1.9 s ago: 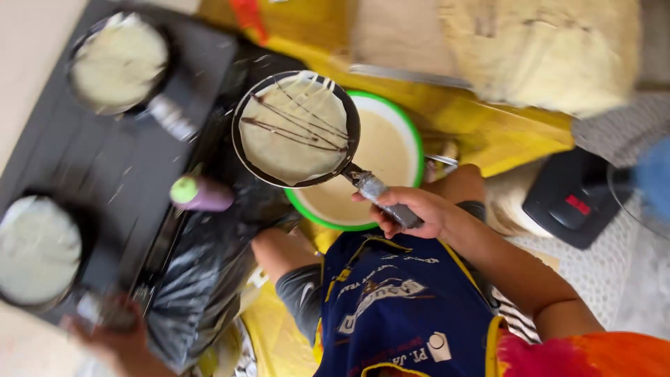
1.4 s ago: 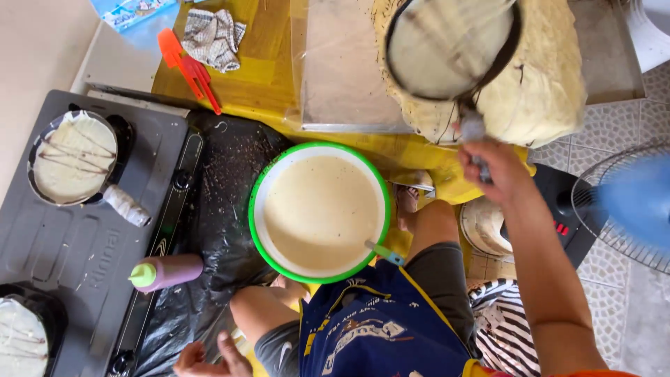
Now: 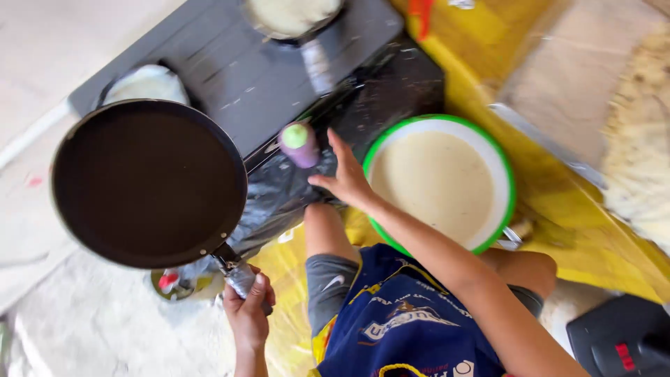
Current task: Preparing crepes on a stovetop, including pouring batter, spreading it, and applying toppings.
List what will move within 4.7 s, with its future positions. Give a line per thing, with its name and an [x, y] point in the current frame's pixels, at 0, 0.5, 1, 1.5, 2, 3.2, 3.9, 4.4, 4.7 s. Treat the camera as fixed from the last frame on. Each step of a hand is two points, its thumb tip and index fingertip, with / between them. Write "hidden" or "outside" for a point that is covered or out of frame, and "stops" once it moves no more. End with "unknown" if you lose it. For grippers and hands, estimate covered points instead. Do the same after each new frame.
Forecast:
black frying pan with wrapped handle: [149, 183] [299, 184] [431, 196] [399, 176] [125, 203] [407, 158] [402, 154] [411, 141] [453, 153]
purple squeeze bottle with green cap: [299, 146] [364, 166] [495, 260] [496, 204] [280, 153] stops
ladle with green handle: [471, 262] [471, 262] [471, 262] [471, 262] [471, 262] [520, 217] [506, 183] [508, 196] [498, 208]
left hand: [262, 276]/[256, 275] [307, 266]/[311, 277] [400, 265]/[393, 278] [371, 260]/[369, 273] [230, 294]/[237, 280] [365, 216]/[341, 219] [377, 207]/[371, 230] [393, 226]/[398, 240] [412, 212]/[414, 233]
right hand: [312, 181]/[331, 132] [345, 180]/[363, 134] [459, 270]/[471, 232] [467, 200]/[489, 174] [271, 174]/[282, 136] [564, 242]/[563, 225] [538, 225]/[549, 199] [556, 237]/[554, 216] [538, 249]/[539, 227]

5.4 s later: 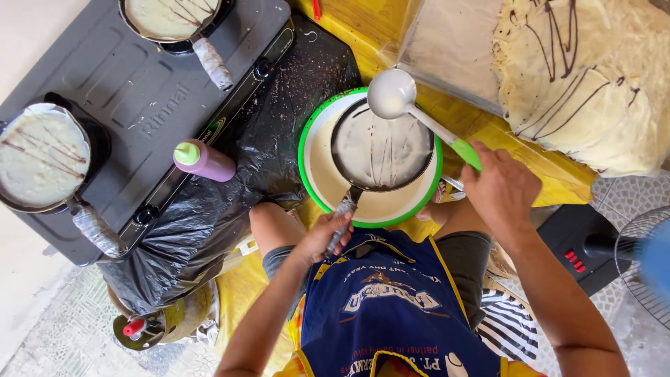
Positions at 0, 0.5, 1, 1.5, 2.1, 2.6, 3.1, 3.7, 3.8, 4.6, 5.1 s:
black frying pan with wrapped handle: [383, 145] [395, 143] [342, 138] [351, 138] [333, 137] [336, 131] [346, 128] [344, 133] [343, 132] [341, 132] [337, 133]
ladle with green handle: [431, 125] [418, 128] [445, 147] [417, 188] [394, 146] [349, 175] [394, 201] [372, 163] [371, 158] [416, 169] [393, 202]
left hand: [350, 213]/[350, 228] [361, 223]/[361, 236] [312, 210]/[295, 216] [304, 207]/[284, 213] [302, 212]/[284, 221] [305, 208]/[286, 218] [314, 205]/[294, 213] [312, 207]/[295, 217] [313, 206]/[295, 217] [316, 209]/[296, 219] [316, 211]/[297, 220]
right hand: [468, 167]/[476, 145] [462, 166]/[461, 144] [472, 181]/[477, 166] [431, 202]/[438, 190] [407, 160]/[406, 149] [367, 193]/[357, 181] [419, 219]/[411, 210] [391, 179]/[385, 172] [393, 175]/[384, 169] [428, 197]/[427, 179] [413, 224]/[406, 208]

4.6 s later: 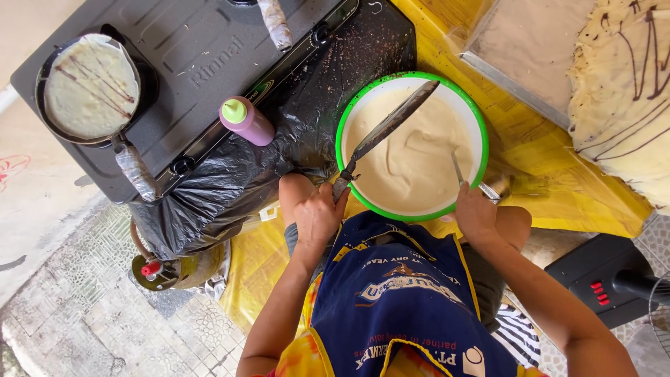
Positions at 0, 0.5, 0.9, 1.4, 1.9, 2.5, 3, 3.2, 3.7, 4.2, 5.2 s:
black frying pan with wrapped handle: [396, 118] [391, 118] [362, 123] [356, 118] [350, 119] [344, 122] [339, 120] [321, 54] outside outside outside
black frying pan with wrapped handle: [264, 2] [264, 2] [264, 2] [264, 2] [264, 2] [264, 2] [264, 2] outside outside outside [241, 45]
ladle with green handle: [457, 170] [425, 199] [434, 164] [413, 151] [451, 185] [456, 196] [461, 198] [463, 199] stops
crepe with chocolate drizzle: outside outside outside outside outside outside outside outside outside outside [640, 56]
left hand: [351, 192]/[329, 198] [351, 194]/[329, 199] [345, 196]/[346, 213] [339, 198]/[342, 216] [336, 201]/[340, 219] [332, 200]/[336, 219] [340, 190]/[338, 206] [326, 137]/[326, 153] [265, 1]/[277, 21] [251, 1]/[279, 25] [349, 196]/[340, 180]
right hand: [463, 200]/[466, 182] [441, 225]/[437, 207] [444, 189]/[441, 174] [424, 175]/[420, 156] [462, 210]/[465, 196] [455, 200]/[472, 222] [280, 8]/[294, 34] outside [467, 46]/[441, 48] [634, 135]/[651, 121] [344, 161]/[329, 198]

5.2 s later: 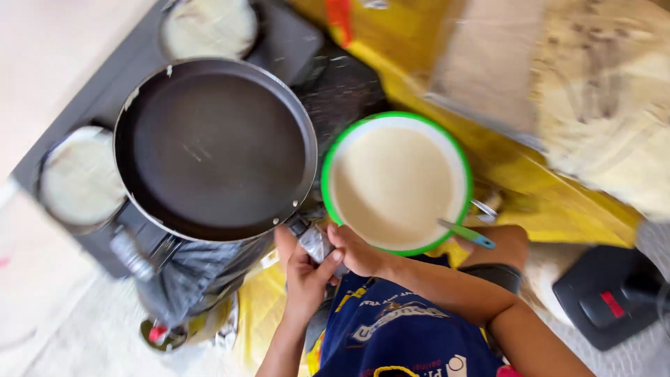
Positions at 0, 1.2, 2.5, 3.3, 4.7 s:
black frying pan with wrapped handle: [215, 150] [378, 197] [161, 172] [350, 177] [356, 166]
purple squeeze bottle with green cap: hidden [446, 238] [252, 170] stops
ladle with green handle: [462, 231] hidden hidden [467, 191] [436, 161]
left hand: [339, 253]/[330, 236] [368, 268]/[364, 279] [248, 254]/[233, 266] [338, 247]/[327, 262] [343, 232]/[353, 247]
right hand: [327, 227]/[319, 259] [415, 262]/[422, 219] [333, 202]/[338, 182] [497, 201]/[496, 201] [492, 194]/[482, 177]

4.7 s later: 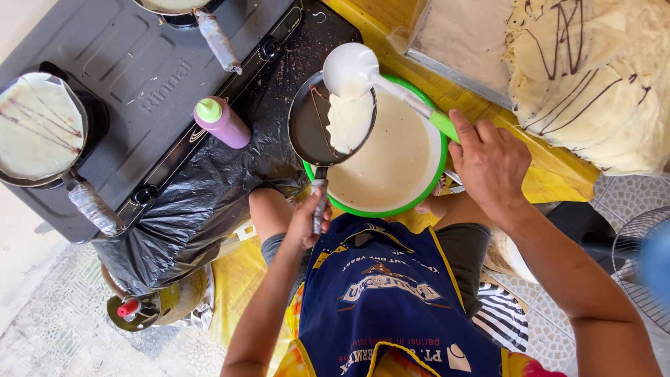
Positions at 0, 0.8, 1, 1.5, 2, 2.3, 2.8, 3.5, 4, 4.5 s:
black frying pan with wrapped handle: [332, 118] [375, 134] [378, 138] [386, 125] [375, 125] [373, 138] [365, 138] [367, 130] [376, 143] [84, 103]
black frying pan with wrapped handle: [37, 129] [37, 129] [37, 129] [37, 129] [37, 129] [37, 129] [37, 129] [37, 129] [37, 129] outside
ladle with green handle: [410, 101] [413, 128] [411, 136] [444, 113] [432, 181] [424, 191] [423, 198] [420, 198] [432, 199] [432, 199]
crepe with chocolate drizzle: [38, 127] [38, 127] [38, 127] [38, 127] [38, 127] [38, 127] [38, 127] [38, 127] [38, 127] outside
left hand: [320, 189]/[330, 206] [347, 168]/[342, 190] [352, 184]/[341, 201] [348, 199]/[346, 211] [318, 190]/[298, 196] [322, 193]/[305, 195] [313, 194]/[306, 199] [333, 197]/[318, 201] [314, 198]/[315, 202] [136, 177]/[157, 187]
right hand: [463, 137]/[454, 118] [453, 165]/[457, 141] [444, 170]/[449, 148] [482, 158]/[492, 136] [457, 201]/[455, 191] [432, 215]/[438, 199] [414, 208]/[421, 194] [414, 200]/[425, 185] [85, 201]/[124, 200] [43, 127]/[45, 133]

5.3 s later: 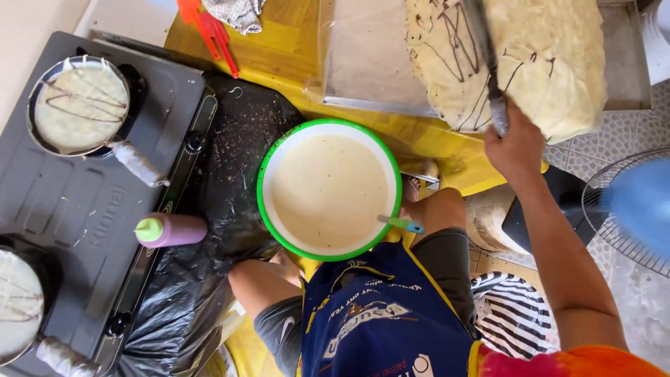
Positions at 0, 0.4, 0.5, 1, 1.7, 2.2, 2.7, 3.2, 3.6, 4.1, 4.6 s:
black frying pan with wrapped handle: [476, 26] [472, 22] [456, 19] [112, 281] [167, 280] [328, 204] [283, 204] outside [222, 236] [288, 196] [289, 187]
purple squeeze bottle with green cap: [173, 229] [173, 229] [173, 229] [193, 224] [223, 217] [388, 225] [366, 186] [182, 231] [175, 226] stops
ladle with green handle: [398, 222] [398, 222] [398, 222] [398, 222] [398, 222] [398, 222] [398, 222] [398, 222] [394, 208] [389, 188] [390, 187]
crepe with chocolate drizzle: [296, 124] [417, 72] [443, 62] stops
right hand: [489, 130]/[499, 99] [514, 109]/[534, 71] [481, 109]/[498, 80] [252, 310]/[258, 313] [214, 252]/[208, 197] [372, 250]/[366, 210] [335, 216]/[340, 172] [174, 262]/[166, 221] [352, 218]/[348, 200] [409, 184]/[415, 190] [436, 190]/[431, 171]

